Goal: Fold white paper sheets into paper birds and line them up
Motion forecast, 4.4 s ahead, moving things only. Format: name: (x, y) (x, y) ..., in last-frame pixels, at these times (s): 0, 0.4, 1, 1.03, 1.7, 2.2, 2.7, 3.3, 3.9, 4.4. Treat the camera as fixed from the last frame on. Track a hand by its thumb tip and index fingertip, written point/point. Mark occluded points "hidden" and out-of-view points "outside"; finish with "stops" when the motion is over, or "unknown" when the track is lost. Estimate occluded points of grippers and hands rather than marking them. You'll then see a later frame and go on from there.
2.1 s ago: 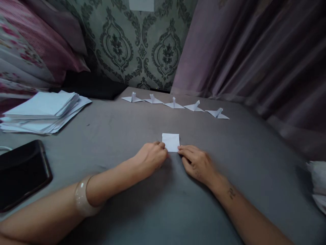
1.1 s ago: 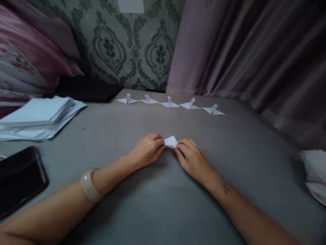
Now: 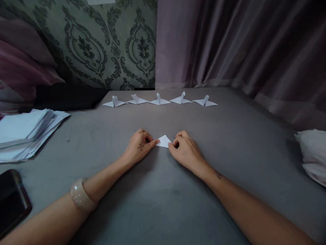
left hand: (158, 140)/(153, 144) (158, 141)/(152, 146) (158, 144)/(152, 150) (158, 145)/(152, 150) (160, 148)/(166, 149) (153, 147)/(153, 145) (151, 146)/(153, 145) (158, 150)/(158, 147) (149, 143)/(157, 144) (151, 135)/(149, 130)
right hand: (171, 143)/(174, 148) (172, 149)/(175, 149) (173, 145)/(175, 149) (173, 145)/(175, 149) (181, 141)/(177, 138) (160, 147)/(165, 142) (159, 151)/(162, 147) (177, 151)/(176, 144) (164, 138)/(168, 129) (166, 133)/(166, 134)

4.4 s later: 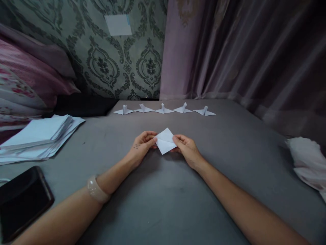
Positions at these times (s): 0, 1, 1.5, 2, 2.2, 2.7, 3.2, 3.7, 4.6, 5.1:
white folded paper sheet: (166, 141) (169, 139) (164, 139) (164, 147) (168, 150) (164, 143) (168, 147) (167, 145) (162, 141) (158, 142)
left hand: (159, 139)/(156, 135) (162, 143)/(161, 131) (156, 134)/(155, 136) (164, 147)/(161, 143) (167, 152)/(169, 142) (160, 146)/(162, 134) (163, 149)/(167, 138) (164, 147)/(166, 136) (159, 140)/(158, 138) (151, 140)/(147, 134)
right hand: (172, 137)/(171, 139) (174, 143)/(173, 137) (170, 141)/(170, 138) (173, 137)/(177, 130) (175, 133)/(180, 128) (171, 139)/(168, 137) (177, 131)/(171, 131) (175, 135)/(173, 132) (172, 138)/(177, 132) (169, 151)/(160, 150)

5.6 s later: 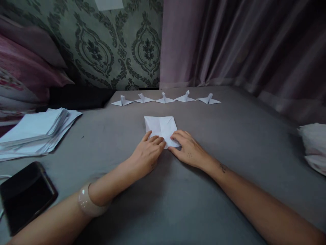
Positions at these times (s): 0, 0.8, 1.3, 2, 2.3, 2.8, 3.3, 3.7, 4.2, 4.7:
white folded paper sheet: (161, 132) (164, 131) (164, 131) (164, 130) (166, 130) (162, 130) (165, 130) (169, 128) stops
left hand: (157, 154)/(166, 149) (168, 138)/(164, 141) (167, 139)/(164, 142) (166, 139)/(164, 142) (168, 137)/(166, 133) (153, 134)/(155, 133) (159, 130)/(165, 129) (165, 138)/(167, 139) (167, 140)/(169, 142) (171, 145)/(169, 140)
right hand: (170, 147)/(169, 138) (180, 143)/(180, 146) (180, 143)/(181, 146) (179, 143)/(180, 146) (182, 142)/(181, 140) (182, 146)/(171, 147) (182, 146)/(166, 141) (182, 146)/(168, 145) (185, 147)/(180, 147) (181, 145)/(177, 143)

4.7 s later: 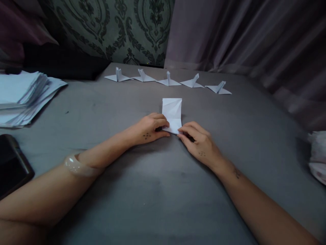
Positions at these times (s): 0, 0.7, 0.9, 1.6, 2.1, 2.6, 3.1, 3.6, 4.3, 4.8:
white folded paper sheet: (172, 116) (171, 114) (171, 115) (171, 116) (172, 115) (172, 116) (172, 115) (162, 107) (160, 114) (161, 113)
left hand: (170, 134)/(169, 128) (167, 133)/(163, 134) (167, 133)/(166, 133) (160, 134)/(179, 134) unknown
right hand: (182, 135)/(178, 133) (181, 132)/(176, 132) (181, 133)/(176, 135) (192, 135)/(185, 128) (176, 130)/(181, 123) (180, 133)/(185, 121) (186, 125)/(181, 123) (184, 126)/(175, 126) (181, 131)/(178, 132) (185, 130)/(182, 126)

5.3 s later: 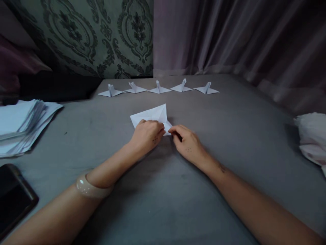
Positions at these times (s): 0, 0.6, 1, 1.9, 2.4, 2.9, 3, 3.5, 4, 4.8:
white folded paper sheet: (153, 120) (155, 121) (160, 121) (163, 121) stops
left hand: (163, 132)/(162, 132) (142, 127)/(143, 133) (153, 125)/(163, 125) (162, 134)/(164, 134) (169, 137)/(164, 134) (169, 136)/(163, 135) (169, 135)/(163, 135) (167, 135)/(162, 137) (173, 135)/(165, 134) (161, 137)/(163, 137)
right hand: (177, 135)/(169, 133) (176, 140)/(163, 136) (174, 140)/(161, 135) (178, 130)/(175, 125) (176, 130)/(172, 128) (177, 133)/(171, 131) (177, 133)/(171, 130) (178, 131)/(171, 130) (179, 130)/(173, 132) (178, 134)/(177, 137)

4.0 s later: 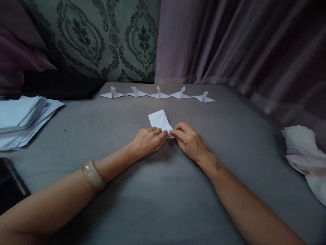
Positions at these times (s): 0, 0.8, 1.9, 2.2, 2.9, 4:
left hand: (169, 138)/(162, 137) (158, 140)/(159, 139) (158, 142)/(159, 142) (151, 141)/(156, 142) (152, 141)/(156, 142) (151, 131)/(162, 125)
right hand: (175, 134)/(170, 135) (174, 138)/(173, 140) (176, 138)/(173, 139) (177, 141)/(173, 143) (160, 150)/(162, 137) (175, 128)/(175, 124)

